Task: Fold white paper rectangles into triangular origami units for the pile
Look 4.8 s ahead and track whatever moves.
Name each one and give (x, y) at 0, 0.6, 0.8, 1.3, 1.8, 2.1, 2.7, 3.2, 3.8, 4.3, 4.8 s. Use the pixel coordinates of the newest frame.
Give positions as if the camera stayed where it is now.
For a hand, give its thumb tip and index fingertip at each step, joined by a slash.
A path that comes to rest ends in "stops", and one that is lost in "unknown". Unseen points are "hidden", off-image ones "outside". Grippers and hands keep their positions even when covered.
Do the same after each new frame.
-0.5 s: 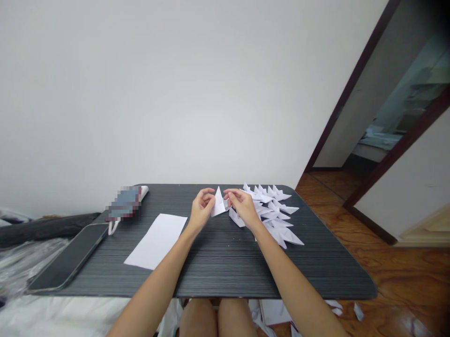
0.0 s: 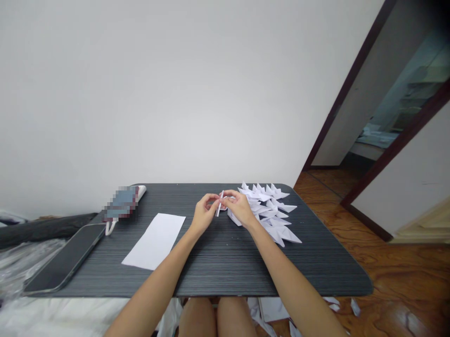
folded white origami paper: (219, 204) (220, 209) (219, 217) (211, 236) (213, 234) (210, 232) (210, 235) stops
left hand: (220, 201)/(220, 199) (220, 204)/(219, 199) (215, 209)/(216, 200) (209, 245)/(212, 235) (211, 243)/(212, 236) (209, 239)/(212, 238) (202, 231)/(201, 235) (201, 232)/(201, 234) (207, 237)/(209, 243) (201, 234)/(204, 231) (196, 237)/(200, 243)
right hand: (220, 200)/(220, 196) (218, 203)/(222, 200) (216, 206)/(220, 207) (210, 224)/(210, 225) (217, 244)/(211, 239) (215, 237)/(212, 239) (218, 230)/(219, 233) (219, 231)/(218, 232) (215, 236)/(213, 242) (219, 232)/(215, 229) (218, 238)/(218, 241)

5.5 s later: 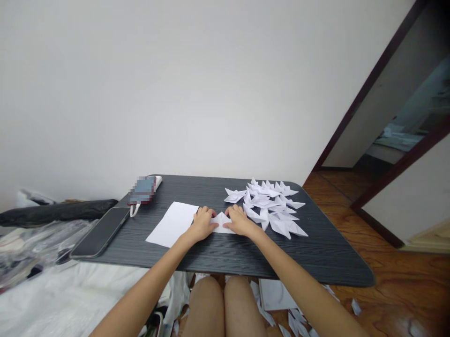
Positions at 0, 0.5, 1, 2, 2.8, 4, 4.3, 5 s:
folded white origami paper: (221, 224) (223, 225) (221, 221) (223, 224) (225, 190) (231, 190) (231, 191) (233, 193)
left hand: (217, 224)/(216, 217) (215, 226)/(218, 230) (215, 223)/(214, 225) (213, 233)/(214, 233) (217, 191)/(216, 187) (221, 190)/(224, 190) stops
right hand: (224, 225)/(226, 215) (231, 224)/(228, 228) (229, 222)/(229, 224) (234, 234)/(235, 231) (233, 195)/(232, 193) (246, 190)/(243, 185) (245, 188)/(245, 185) (245, 190)/(241, 188)

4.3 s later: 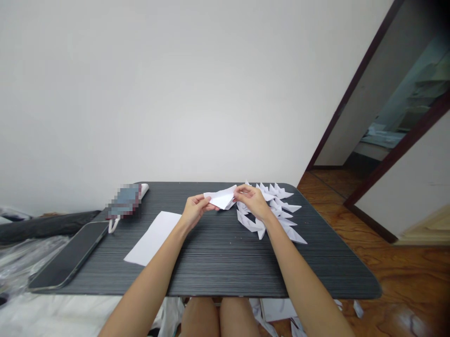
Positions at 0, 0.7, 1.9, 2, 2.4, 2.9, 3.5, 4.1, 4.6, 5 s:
folded white origami paper: (221, 198) (223, 201) (220, 189) (220, 190) (219, 191) (219, 192) (218, 192) (219, 191) (222, 192) (220, 201)
left hand: (213, 198)/(216, 197) (212, 199)/(214, 196) (209, 195)/(209, 190) (209, 195)/(207, 188) (210, 196)/(208, 192) (208, 195)/(210, 194) (212, 196)/(209, 194) (210, 195)/(204, 192) (211, 198)/(212, 196) (208, 199)/(211, 199)
right hand: (236, 195)/(237, 192) (236, 196)/(232, 194) (233, 191)/(235, 193) (233, 192)/(234, 192) (232, 193)/(231, 190) (232, 192)/(231, 192) (231, 193)/(229, 192) (232, 193)/(233, 192) (233, 195)/(234, 193) (231, 197)/(228, 197)

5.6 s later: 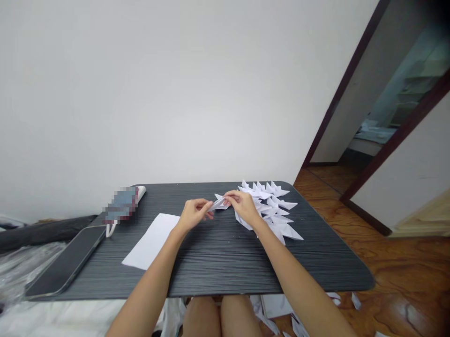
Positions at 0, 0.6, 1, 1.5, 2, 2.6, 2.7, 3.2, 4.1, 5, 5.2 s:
left hand: (213, 205)/(215, 208) (217, 208)/(219, 196) (213, 204)/(216, 196) (213, 203)/(217, 197) (215, 203)/(214, 198) (222, 211)/(220, 201) (223, 212)/(221, 202) (219, 207)/(216, 198) (216, 208)/(220, 199) (212, 204)/(215, 202) (213, 204)/(216, 203)
right hand: (226, 198)/(223, 197) (220, 203)/(215, 190) (221, 201)/(215, 195) (221, 201)/(215, 198) (220, 203)/(213, 196) (224, 198)/(223, 198) (225, 197)/(224, 199) (221, 202)/(220, 205) (228, 200)/(223, 196) (226, 201)/(226, 200) (226, 200)/(227, 201)

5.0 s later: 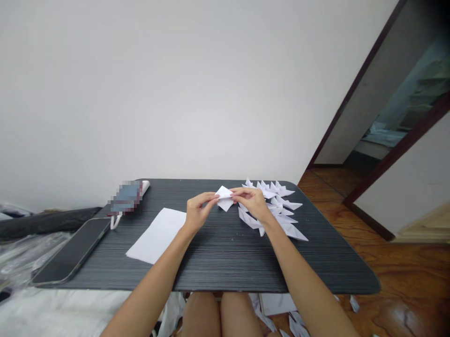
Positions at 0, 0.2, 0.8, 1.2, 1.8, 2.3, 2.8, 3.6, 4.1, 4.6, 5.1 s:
folded white origami paper: (224, 198) (225, 199) (224, 201) (224, 200) (224, 203) (225, 204) (224, 203) (223, 210) (225, 204) (223, 201) (220, 203)
left hand: (217, 200)/(221, 198) (219, 201)/(222, 199) (217, 199)/(220, 198) (219, 204)/(225, 199) (220, 201)/(224, 198) (221, 203)/(225, 198) (222, 205)/(226, 203) (223, 207)/(223, 211) (221, 205)/(226, 204) (224, 204)/(222, 199) (219, 202)/(221, 196)
right hand: (232, 198)/(232, 197) (233, 197)/(233, 198) (229, 197)/(231, 194) (231, 196)/(227, 197) (231, 203)/(221, 197) (231, 200)/(224, 197) (228, 200)/(224, 201) (224, 205)/(219, 205) (227, 199)/(225, 199) (222, 201)/(219, 191) (224, 202)/(215, 194)

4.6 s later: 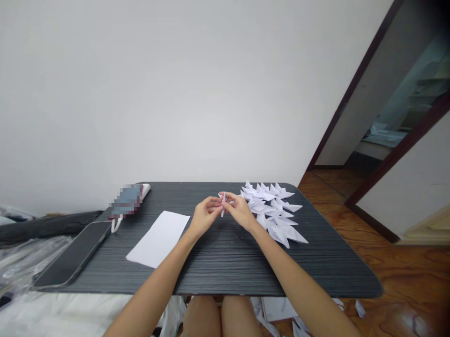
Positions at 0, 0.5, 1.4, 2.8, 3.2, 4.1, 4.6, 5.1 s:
left hand: (224, 207)/(222, 202) (219, 204)/(220, 199) (226, 209)/(226, 213) (221, 208)/(222, 213) (221, 208)/(222, 201) (215, 201)/(220, 199) (223, 216)/(225, 207) (223, 214)/(226, 208)
right hand: (222, 203)/(219, 194) (224, 205)/(215, 197) (222, 204)/(222, 203) (220, 203)/(216, 206) (221, 206)/(218, 205) (224, 205)/(222, 202) (234, 206)/(227, 205) (228, 212)/(225, 210)

